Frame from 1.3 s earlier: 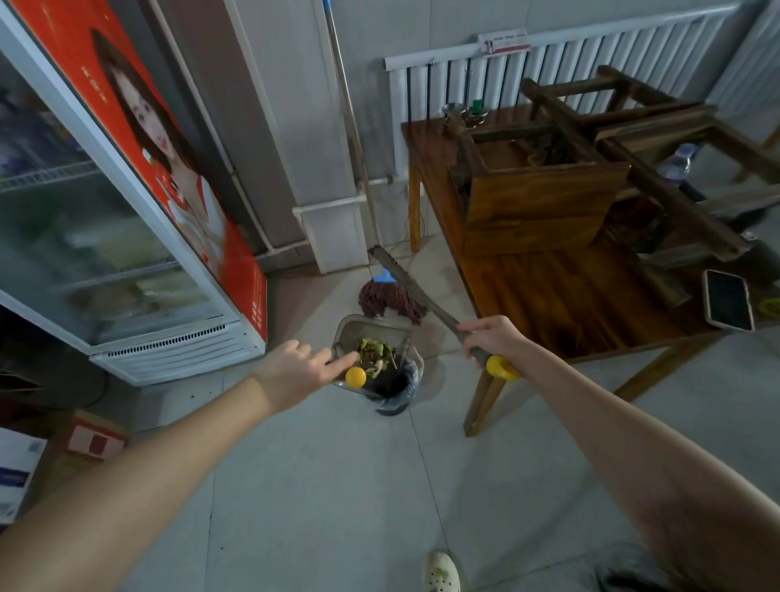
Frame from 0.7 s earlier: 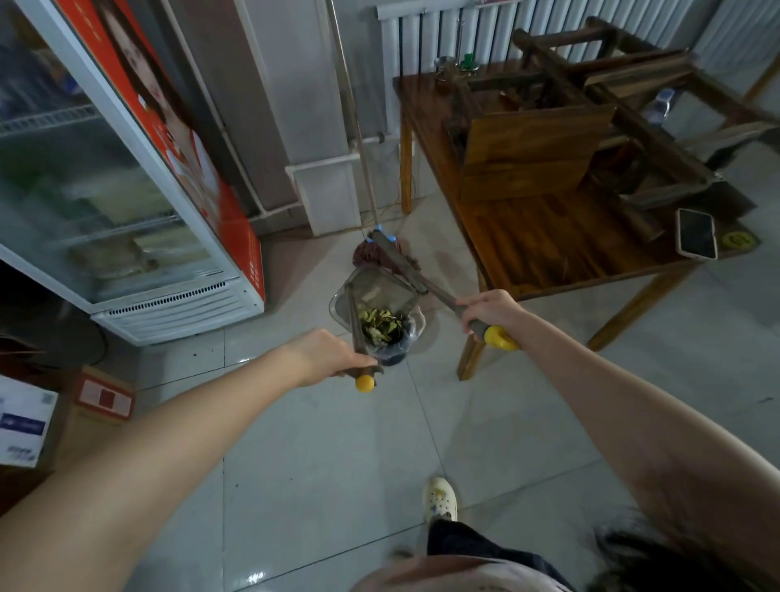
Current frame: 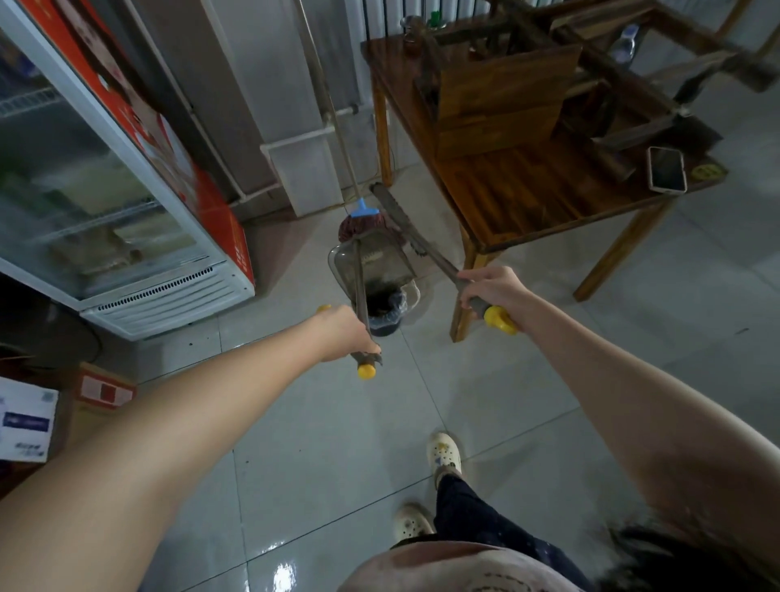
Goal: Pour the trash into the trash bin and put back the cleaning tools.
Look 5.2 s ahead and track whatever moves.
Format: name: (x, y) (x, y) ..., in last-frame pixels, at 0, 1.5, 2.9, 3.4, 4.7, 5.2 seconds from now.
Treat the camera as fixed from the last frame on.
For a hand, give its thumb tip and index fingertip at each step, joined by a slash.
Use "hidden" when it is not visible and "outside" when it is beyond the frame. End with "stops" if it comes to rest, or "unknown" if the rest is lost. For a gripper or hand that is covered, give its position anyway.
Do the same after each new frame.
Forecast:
gray long-handled dustpan: (369, 269) (346, 271) (284, 244) (270, 217) (272, 214) (275, 220)
gray broom with yellow tip: (439, 260) (395, 202) (322, 187) (282, 166) (290, 169) (291, 172)
left hand: (372, 365)/(353, 351) (295, 175)/(309, 148) (152, 115)/(130, 118) (132, 88)/(120, 88) (186, 92)/(182, 90) (181, 109)/(172, 111)
right hand: (465, 301)/(455, 279) (416, 207)/(406, 194) (332, 171)/(326, 166) (254, 142)/(259, 139) (258, 126)/(261, 132) (258, 124)/(260, 126)

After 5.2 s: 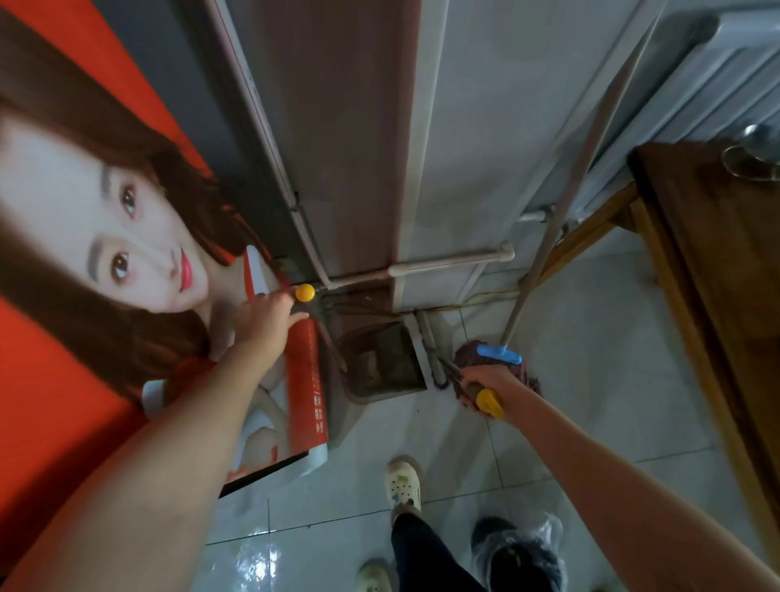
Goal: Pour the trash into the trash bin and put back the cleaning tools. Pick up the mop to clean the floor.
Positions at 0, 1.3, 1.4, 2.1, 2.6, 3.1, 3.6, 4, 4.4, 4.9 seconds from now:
gray broom with yellow tip: (451, 371) (378, 325) (375, 324) (383, 330) stops
string mop with blue grip: (561, 220) (561, 220) (561, 220) (561, 220) (561, 220) (561, 220) (561, 220) (561, 220) (561, 220) (566, 155)
left hand: (306, 312)/(286, 306) (261, 417)/(265, 402) (263, 417)/(267, 398) (291, 415)/(294, 392) (321, 379)/(329, 363) (415, 365)/(419, 340) (531, 230)/(532, 210) (567, 138)/(569, 116) (564, 115)/(571, 91) (580, 107)/(584, 81)
right hand: (463, 386)/(462, 385) (350, 326)/(344, 305) (347, 326)/(340, 305) (390, 321)/(387, 299) (476, 393)/(470, 353) (599, 442)/(594, 385) (654, 298)/(657, 258) (625, 213)/(631, 186) (593, 172)/(594, 153) (580, 168)/(585, 167)

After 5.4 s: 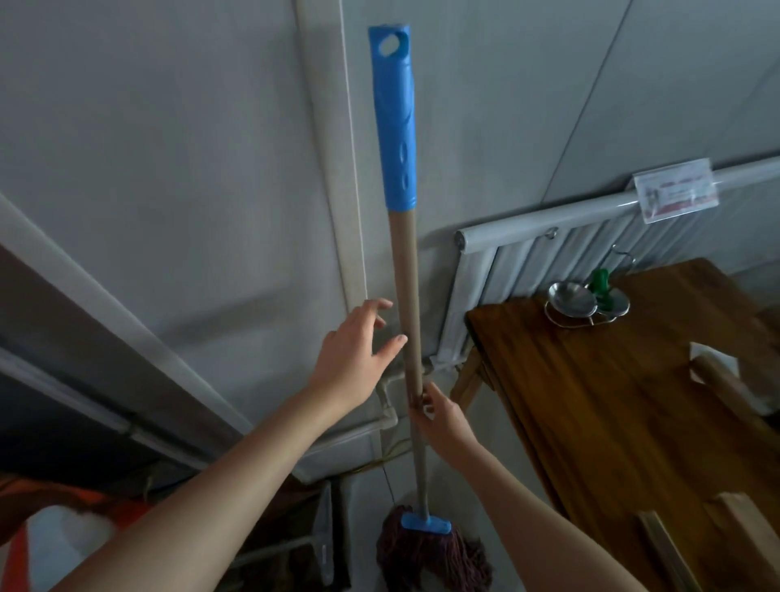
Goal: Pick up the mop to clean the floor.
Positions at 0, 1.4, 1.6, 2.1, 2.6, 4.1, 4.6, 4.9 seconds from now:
string mop with blue grip: (412, 342) (411, 506) outside outside outside hidden hidden hidden
left hand: (404, 335)/(390, 305) outside outside unknown
right hand: (409, 408)/(413, 394) outside outside outside unknown

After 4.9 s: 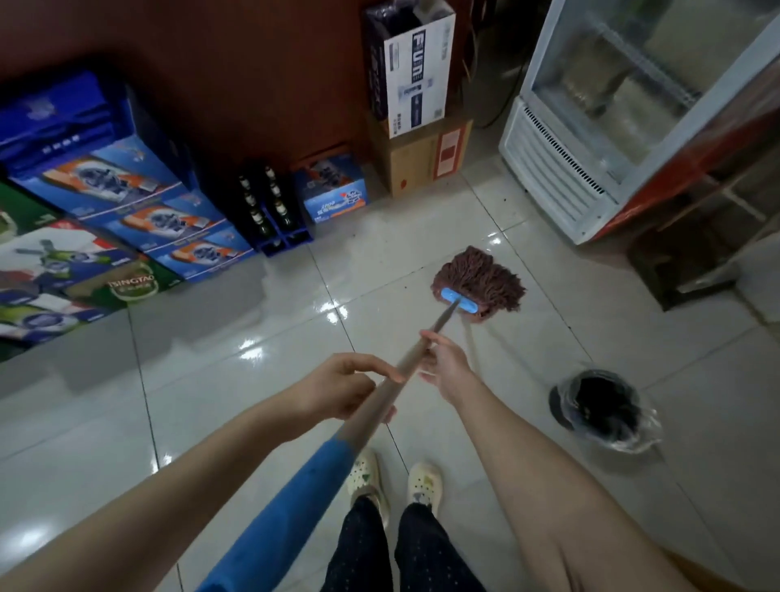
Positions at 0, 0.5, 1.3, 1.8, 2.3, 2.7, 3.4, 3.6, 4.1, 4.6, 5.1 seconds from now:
string mop with blue grip: (408, 364) (377, 413) (334, 534) (353, 505) (442, 337) (433, 313) (307, 424) (313, 405) (394, 279) (405, 303) (333, 425)
left hand: (375, 387)/(399, 385) (354, 466)/(353, 460) outside (322, 584)/(324, 571) (434, 363)/(438, 354) (420, 335)/(425, 327) (280, 482)/(289, 470) (290, 454)/(297, 447) (386, 299)/(391, 291) (397, 326)/(401, 317) (318, 481)/(323, 470)
right hand: (422, 340)/(414, 338) (384, 390)/(390, 373) (345, 492)/(371, 455) (361, 477)/(386, 449) (444, 321)/(459, 306) (439, 296)/(453, 288) (315, 396)/(337, 373) (322, 379)/(340, 360) (403, 267)/(400, 256) (409, 286)/(414, 272) (341, 396)/(350, 376)

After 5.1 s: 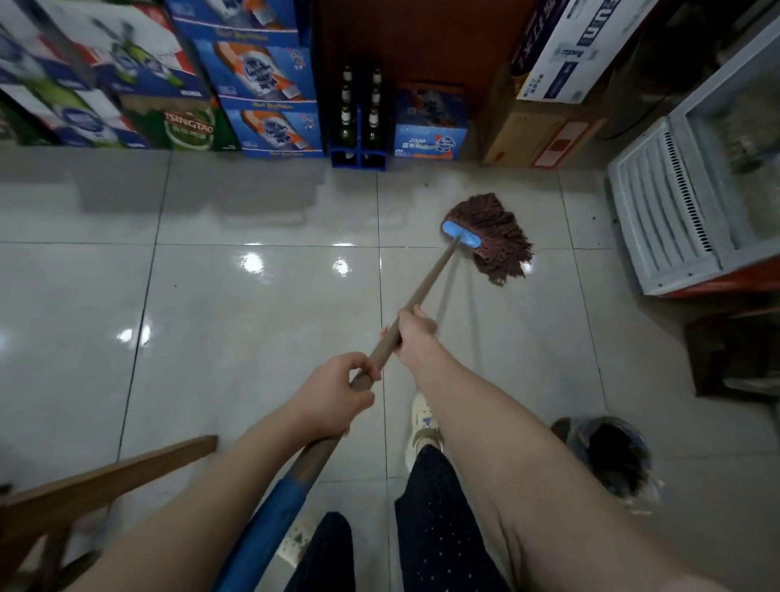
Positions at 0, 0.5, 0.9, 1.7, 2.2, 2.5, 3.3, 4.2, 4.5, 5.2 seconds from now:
string mop with blue grip: (388, 342) (315, 359) (407, 262) (356, 342) (219, 466) (239, 429) (401, 298) (333, 474) (366, 407) (529, 238)
left hand: (369, 388)/(378, 379) (293, 406)/(295, 403) (404, 289)/(408, 285) (336, 389)/(343, 383) (178, 585)/(178, 553) (189, 529)/(204, 500) (399, 353)/(413, 345) (273, 591)/(302, 576) (317, 480)/(343, 476) (513, 245)/(530, 250)
right hand: (396, 319)/(409, 304) (327, 334)/(344, 315) (410, 252)/(415, 241) (361, 321)/(376, 303) (239, 424)/(264, 393) (255, 397)/(277, 369) (398, 285)/(401, 270) (351, 432)/(372, 403) (381, 378)/(403, 362) (534, 234)/(546, 234)

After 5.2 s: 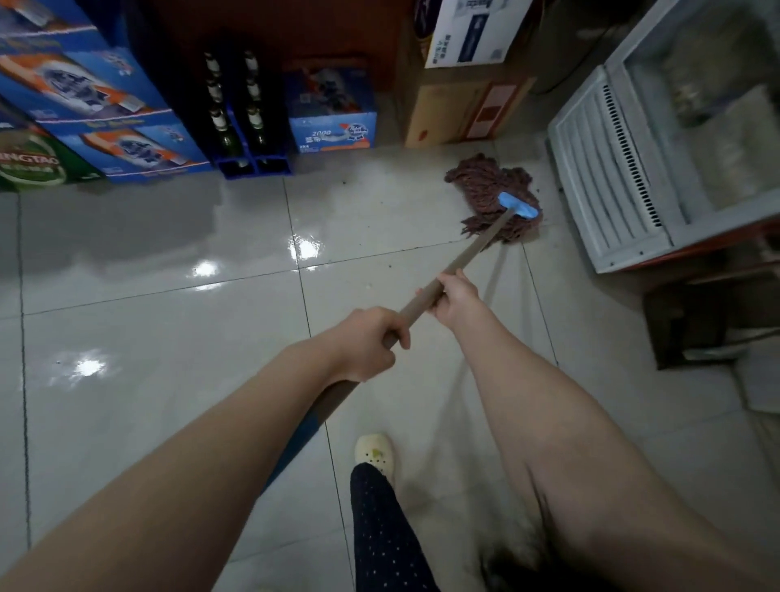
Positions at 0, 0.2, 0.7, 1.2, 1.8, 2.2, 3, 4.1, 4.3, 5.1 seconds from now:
string mop with blue grip: (422, 302) (419, 317) (309, 470) outside (408, 397) (454, 326) (384, 549) (469, 509) (507, 457) outside
left hand: (383, 344)/(410, 343) (377, 370)/(404, 364) outside/(265, 588) outside (381, 474)/(387, 471) (432, 376)/(440, 374) outside outside (467, 530)/(497, 536) outside
right hand: (436, 281)/(456, 271) (432, 293)/(451, 281) (336, 419)/(364, 391) (246, 536)/(289, 494) (421, 362)/(443, 342) (463, 303)/(485, 294) (400, 495)/(427, 462) (477, 466)/(502, 446) (515, 424)/(538, 411) outside/(327, 584)

